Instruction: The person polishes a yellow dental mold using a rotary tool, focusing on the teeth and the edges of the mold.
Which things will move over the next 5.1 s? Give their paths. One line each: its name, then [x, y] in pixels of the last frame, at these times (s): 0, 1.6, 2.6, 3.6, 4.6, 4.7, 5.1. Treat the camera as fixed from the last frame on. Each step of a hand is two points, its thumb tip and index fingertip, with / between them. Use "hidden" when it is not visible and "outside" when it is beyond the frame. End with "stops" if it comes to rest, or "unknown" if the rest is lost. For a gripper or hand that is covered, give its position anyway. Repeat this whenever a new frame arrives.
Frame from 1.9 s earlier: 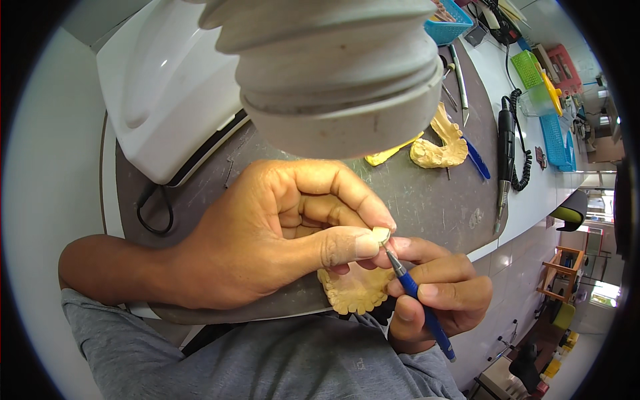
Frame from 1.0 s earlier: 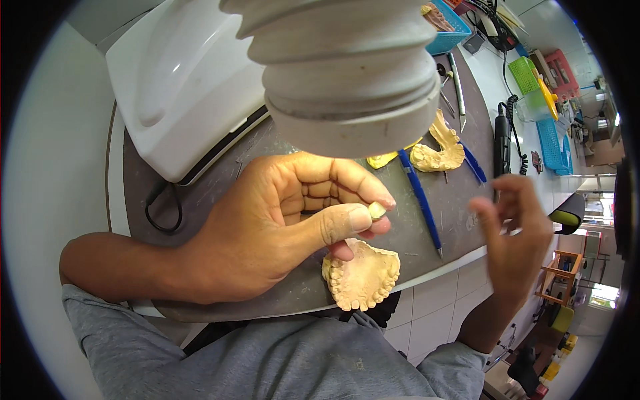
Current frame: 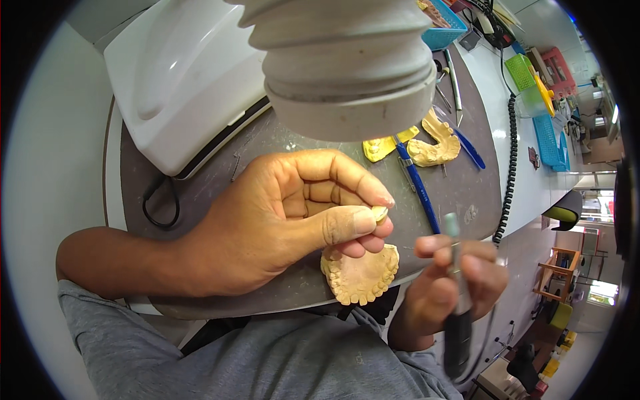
small ivory dental crown: [380, 213] [380, 233] stops
black and silver corded rotary tool: [459, 305] [404, 289] [407, 284] [407, 289] [405, 288] [406, 290] [419, 282]
left hand: [370, 213]/[378, 201] [373, 236]/[384, 226] stops
right hand: [431, 289]/[472, 255] [380, 300]/[430, 271] [376, 299]/[428, 268] [376, 304]/[423, 271] [372, 304]/[422, 271] [369, 304]/[420, 273] [377, 293]/[425, 264]

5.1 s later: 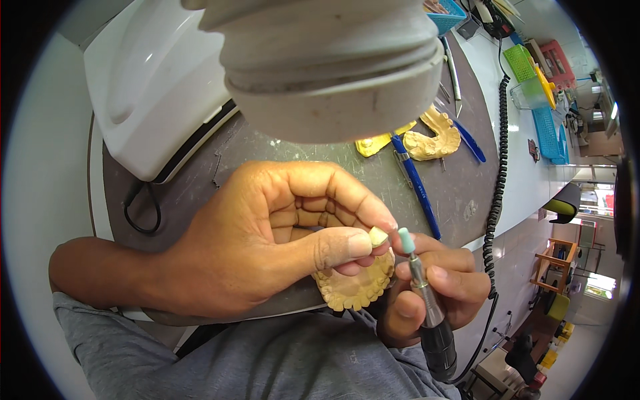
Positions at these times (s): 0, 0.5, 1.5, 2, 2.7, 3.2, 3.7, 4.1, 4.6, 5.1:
black and silver corded rotary tool: [431, 309] [422, 311] [421, 315] [421, 312] [420, 315] [417, 319] [418, 318] [419, 318] [416, 315] [413, 316]
left hand: [373, 239]/[382, 222] [369, 238]/[379, 221] [368, 243]/[378, 226] [368, 243]/[378, 226] [369, 247]/[380, 226] [371, 250]/[377, 228] [370, 253]/[372, 230] [369, 251]/[368, 231] [364, 248]/[362, 232] [364, 248]/[359, 234]
right hand: [377, 298]/[428, 267] [370, 303]/[429, 271] [372, 309]/[427, 273] [371, 310]/[423, 273] [370, 316]/[423, 277] [370, 317]/[419, 281] unknown

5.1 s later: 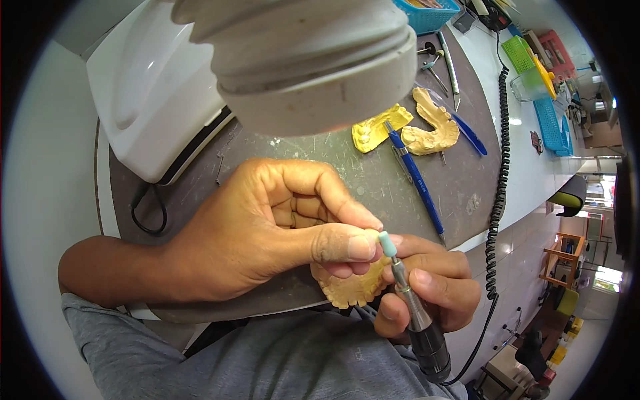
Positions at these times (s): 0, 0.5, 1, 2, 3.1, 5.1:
left hand: [365, 241]/[361, 228] [364, 237]/[366, 215] [367, 237]/[383, 214] [365, 233]/[369, 214] [366, 237]/[366, 218] unknown
right hand: [363, 297]/[417, 273] [381, 307]/[436, 276] [370, 301]/[421, 276] [365, 288]/[418, 266] stops

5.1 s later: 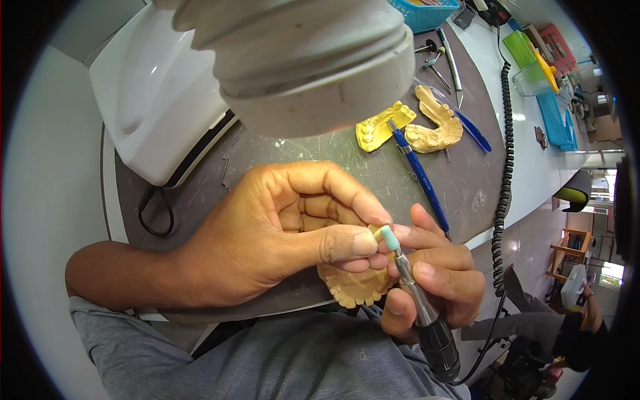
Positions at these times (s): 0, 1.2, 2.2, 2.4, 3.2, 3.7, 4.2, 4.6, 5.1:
black and silver corded rotary tool: [423, 307] [426, 306] [434, 305] [435, 304] [436, 308] [437, 302] stops
right hand: [373, 291]/[423, 268] [376, 286]/[427, 263] [385, 296]/[428, 261] [387, 298]/[429, 261] [387, 299]/[429, 263] [389, 293]/[429, 257] stops

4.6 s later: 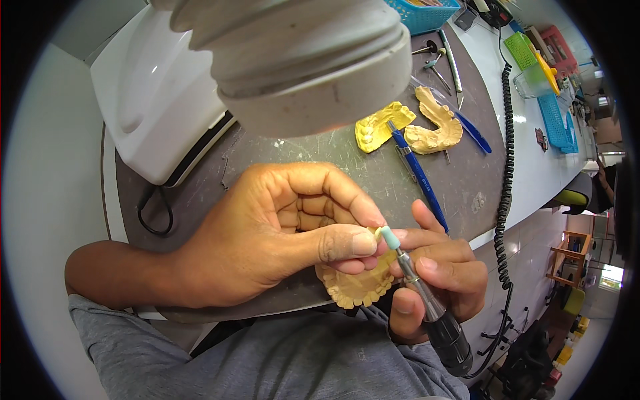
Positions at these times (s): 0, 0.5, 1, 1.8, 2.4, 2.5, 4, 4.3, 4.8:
black and silver corded rotary tool: [431, 303] [430, 303] [432, 300] [429, 302] [433, 301] [430, 300] [423, 303] [426, 305] [411, 318]
right hand: [384, 290]/[427, 260] [385, 290]/[426, 260] [388, 284]/[426, 256] [381, 289]/[422, 257] [389, 285]/[430, 254] [387, 285]/[428, 254] [376, 290]/[422, 264] [379, 291]/[424, 265] [365, 305]/[411, 280]

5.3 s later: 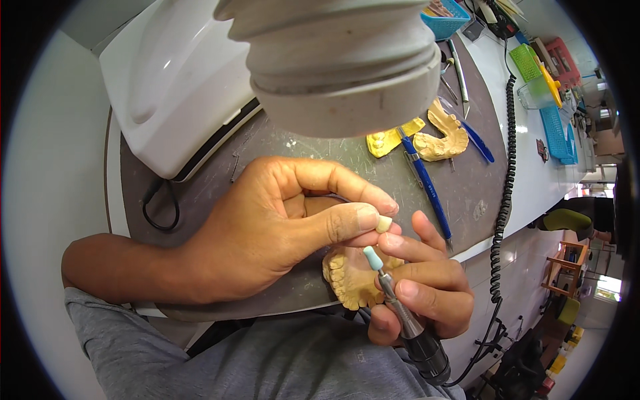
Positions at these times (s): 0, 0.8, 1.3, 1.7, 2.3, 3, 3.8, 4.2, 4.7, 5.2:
black and silver corded rotary tool: [410, 321] [425, 296] [423, 298] [426, 298] [424, 298] [428, 297] [428, 296] [421, 300] [429, 296] [427, 297]
left hand: [361, 211]/[373, 204] [367, 224]/[381, 203] stops
right hand: [358, 304]/[401, 281] [385, 280]/[427, 249] [378, 286]/[419, 257] [380, 286]/[423, 254] [382, 283]/[423, 254] [387, 281]/[425, 251] [381, 283]/[421, 254] [379, 286]/[419, 257] [384, 283]/[423, 252] [384, 285]/[422, 255]

